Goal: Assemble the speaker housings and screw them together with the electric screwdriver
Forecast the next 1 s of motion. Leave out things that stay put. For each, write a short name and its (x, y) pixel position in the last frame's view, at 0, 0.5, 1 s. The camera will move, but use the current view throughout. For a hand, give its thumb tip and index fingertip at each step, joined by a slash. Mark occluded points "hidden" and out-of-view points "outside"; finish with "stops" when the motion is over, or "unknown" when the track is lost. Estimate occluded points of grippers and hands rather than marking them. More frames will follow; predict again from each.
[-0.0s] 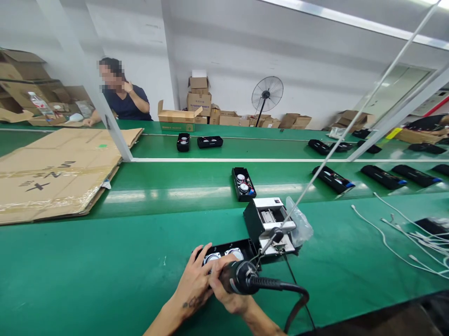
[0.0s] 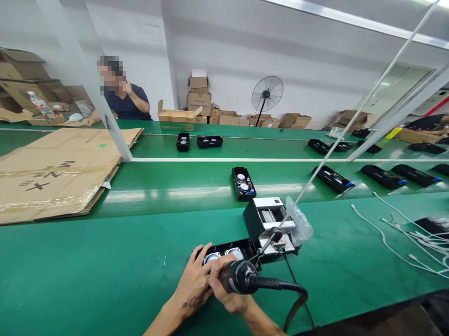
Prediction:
black electric screwdriver: (237, 277) (284, 269) (313, 240)
left hand: (220, 276)/(226, 264) (214, 286)/(208, 279) (226, 287)/(222, 276)
right hand: (212, 277)/(214, 276) (274, 250)/(279, 247) (289, 234)/(296, 233)

